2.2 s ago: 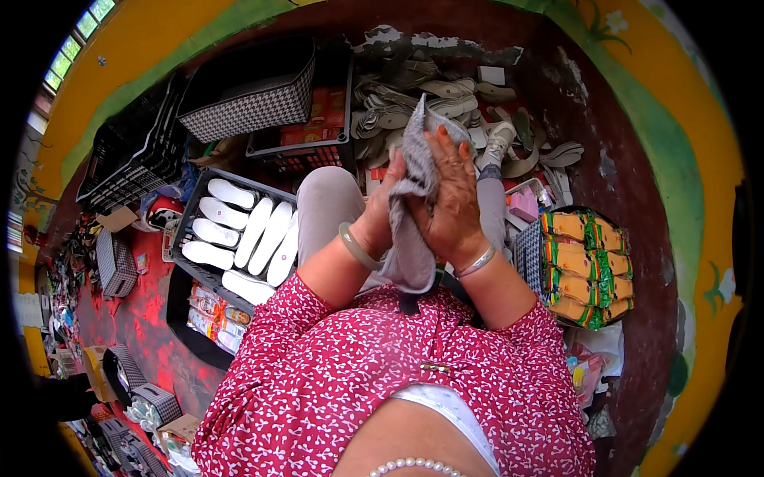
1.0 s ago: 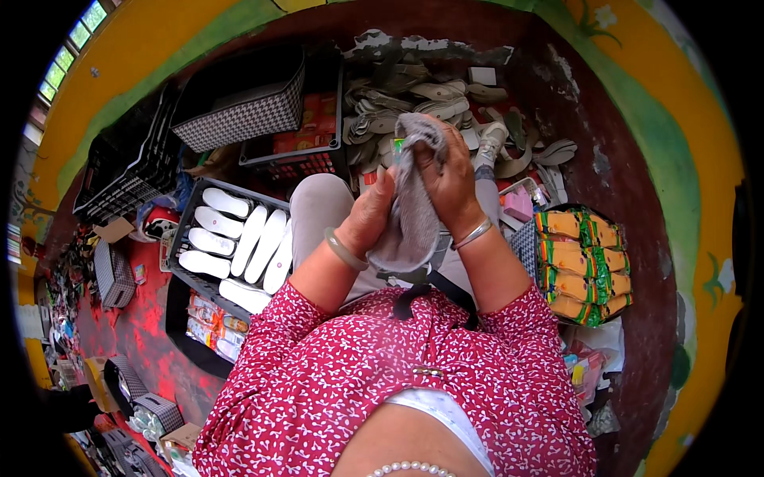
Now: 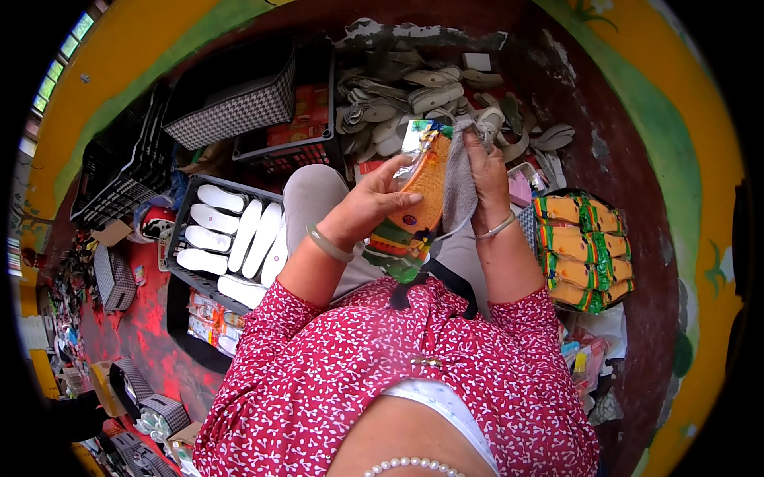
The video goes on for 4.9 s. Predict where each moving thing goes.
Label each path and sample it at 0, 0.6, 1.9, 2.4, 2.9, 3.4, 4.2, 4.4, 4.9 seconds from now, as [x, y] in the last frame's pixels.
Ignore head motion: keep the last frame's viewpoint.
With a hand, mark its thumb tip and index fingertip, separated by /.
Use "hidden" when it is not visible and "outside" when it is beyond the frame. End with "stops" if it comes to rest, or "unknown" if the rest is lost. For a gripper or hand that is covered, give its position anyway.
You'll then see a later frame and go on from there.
grey cloth: [460, 173] [476, 161] [471, 163] [432, 207] [410, 243] [409, 242] [414, 212] [409, 230] [419, 238]
orange insoles in green-trimmed plastic packet: [417, 197] [403, 195] [399, 184] [389, 148] [381, 144] [375, 150] [401, 146] [384, 148] [379, 158]
left hand: [420, 196]/[425, 163] [393, 209]/[408, 180] [399, 196]/[406, 186] [391, 148]/[400, 133] [381, 139]/[391, 126] [367, 137]/[378, 124] [396, 159]/[403, 145] [381, 148]/[392, 139] [378, 149]/[390, 140]
right hand: [467, 133]/[454, 132] [482, 161]/[461, 127] [502, 134]/[482, 132] [441, 182]/[410, 169] [389, 214]/[378, 197] [399, 220]/[385, 212] [400, 193]/[391, 183] [394, 207]/[387, 201] [400, 216]/[391, 207]

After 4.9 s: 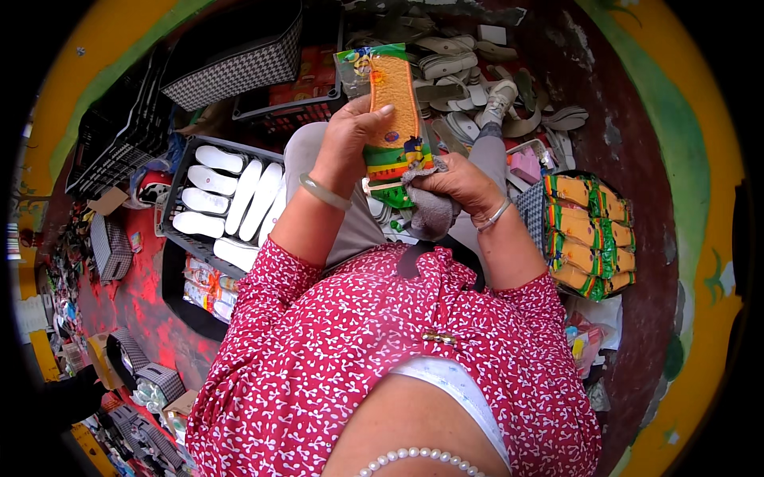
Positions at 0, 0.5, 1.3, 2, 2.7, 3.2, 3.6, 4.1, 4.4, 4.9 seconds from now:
grey cloth: [430, 205] [428, 168] [415, 171] [437, 178] [430, 166] [489, 155] [442, 178] [429, 203] [434, 209] [440, 210]
orange insoles in green-trimmed plastic packet: [392, 117] [345, 81] [385, 88] [327, 80] [387, 87] [359, 103] [437, 112] [415, 108] [412, 114] [394, 116]
left hand: [391, 107]/[404, 100] [327, 71]/[329, 53] [398, 102]/[404, 89] [325, 83]/[328, 67] [392, 107]/[398, 90] [359, 110]/[366, 97] [427, 141]/[434, 128] [409, 123]/[415, 116] [404, 125]/[412, 123] [384, 113]/[396, 111]
right hand: [411, 179]/[402, 170] [461, 151]/[426, 141] [415, 144]/[409, 128] [448, 152]/[435, 142] [444, 136]/[443, 123] [519, 133]/[500, 124] [432, 162]/[422, 144] [414, 173]/[406, 161] [415, 186]/[405, 173] [426, 184]/[417, 175]

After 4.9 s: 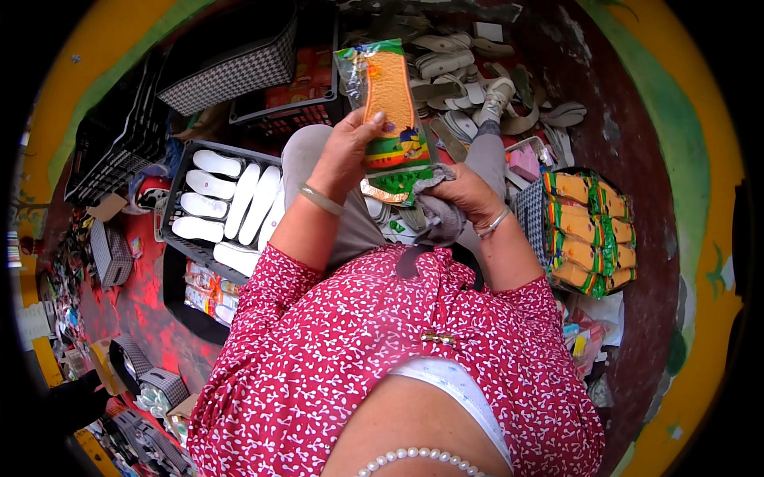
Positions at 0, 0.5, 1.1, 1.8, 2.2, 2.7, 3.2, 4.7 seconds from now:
grey cloth: [438, 210] [432, 186] [434, 180] [457, 159] [431, 172] [445, 184] [464, 151] [462, 169]
orange insoles in green-trimmed plastic packet: [389, 116] [418, 105] [399, 116] [393, 117] [416, 115] [411, 136] [418, 183] [411, 195]
left hand: [379, 113]/[391, 111] [409, 124]/[416, 119] [395, 120]/[408, 117] [387, 117]/[399, 115] [412, 131]/[420, 127] [404, 118]/[416, 105] [434, 171]/[443, 159] [424, 180]/[431, 176]
right hand: [423, 184]/[414, 175] [419, 168]/[413, 147] [433, 155]/[424, 145] [469, 143]/[452, 130] [428, 146]/[426, 136] [457, 141]/[442, 142] [457, 141]/[452, 122] [462, 145]/[459, 131]

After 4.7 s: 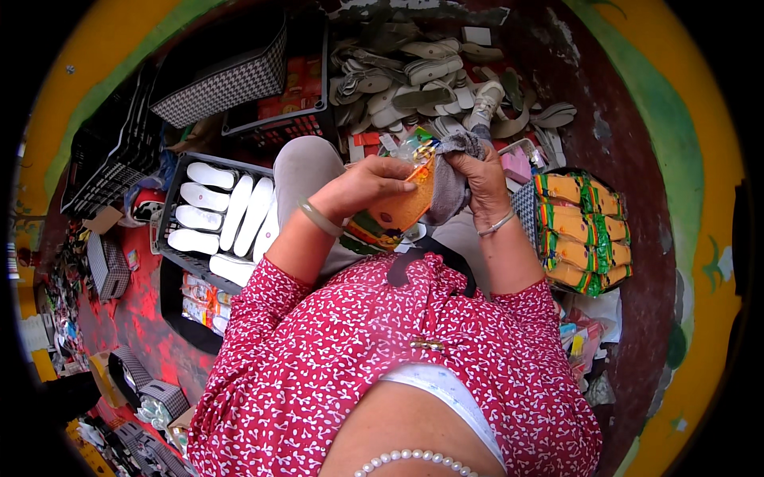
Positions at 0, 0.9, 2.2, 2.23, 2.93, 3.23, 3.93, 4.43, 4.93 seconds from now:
grey cloth: [450, 175] [430, 161] [483, 137] [480, 137] [445, 155] [450, 159] [439, 147] [441, 155] [521, 137]
orange insoles in green-trimmed plastic packet: [400, 203] [395, 208] [369, 146] [374, 148] [403, 172] [402, 179] [383, 194] [388, 197] [370, 186]
left hand: [412, 188]/[420, 183] [409, 198]/[414, 190] [370, 135]/[377, 119] [377, 138]/[383, 122] [419, 175]/[428, 156] [419, 177]/[428, 157] [399, 192]/[414, 176] [401, 195]/[415, 180] [380, 181]/[392, 154]
right hand: [449, 152]/[445, 138] [426, 168]/[420, 165] [518, 122]/[491, 112] [516, 120]/[488, 108] [432, 151]/[438, 137] [444, 140]/[447, 134] [436, 161]/[425, 137] [434, 153]/[436, 136] [529, 114]/[525, 107]

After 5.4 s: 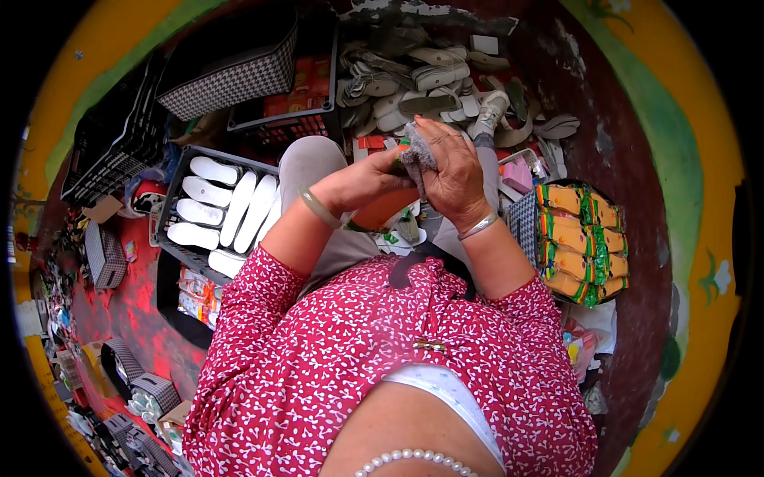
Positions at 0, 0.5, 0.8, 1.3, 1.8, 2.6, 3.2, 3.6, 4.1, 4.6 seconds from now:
grey cloth: [417, 153] [471, 174] [468, 135] [420, 131] [446, 161] [472, 172] [398, 126] [398, 143] [392, 135] [398, 118]
orange insoles in green-trimmed plastic packet: [384, 205] [385, 166] [390, 171] [400, 169] [413, 182] [406, 175] [406, 178] [404, 187] [404, 186] [406, 210]
left hand: [411, 184]/[429, 160] [383, 164]/[393, 132] [389, 156]/[399, 132] [394, 149]/[402, 127] [416, 173]/[427, 149] [402, 150]/[415, 137] [382, 125]/[412, 118] [369, 120]/[410, 116] [360, 113]/[411, 110] [362, 112]/[410, 114]
right hand: [421, 154]/[418, 126] [495, 132]/[480, 130] [483, 124]/[487, 103] [420, 145]/[430, 130] [457, 138]/[445, 131] [515, 125]/[508, 127] [395, 154]/[395, 117] [396, 173]/[389, 134] [391, 166]/[385, 126] [394, 149]/[392, 111]

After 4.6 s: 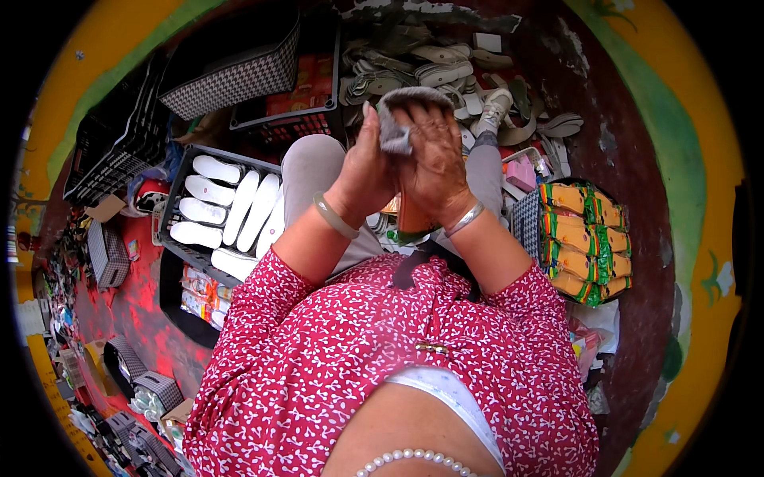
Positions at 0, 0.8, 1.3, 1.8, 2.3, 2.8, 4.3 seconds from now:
grey cloth: [402, 117] [446, 149] [404, 122] [418, 98] [401, 126] [391, 165] [451, 157]
orange insoles in green-trimmed plastic packet: [409, 209] [383, 149] [403, 169] [412, 166] [402, 170] [372, 122] [415, 155]
left hand: [366, 110]/[414, 112] [356, 112]/[396, 104] [365, 114]/[409, 104] [384, 118]/[424, 109] [368, 114]/[420, 109] [350, 106]/[384, 97] [419, 163]/[430, 134]
right hand: [398, 148]/[396, 110] [443, 171]/[426, 135] [394, 160]/[392, 117] [405, 132]/[405, 92] [401, 156]/[394, 114] [404, 207]/[380, 171] [467, 139]/[451, 123]

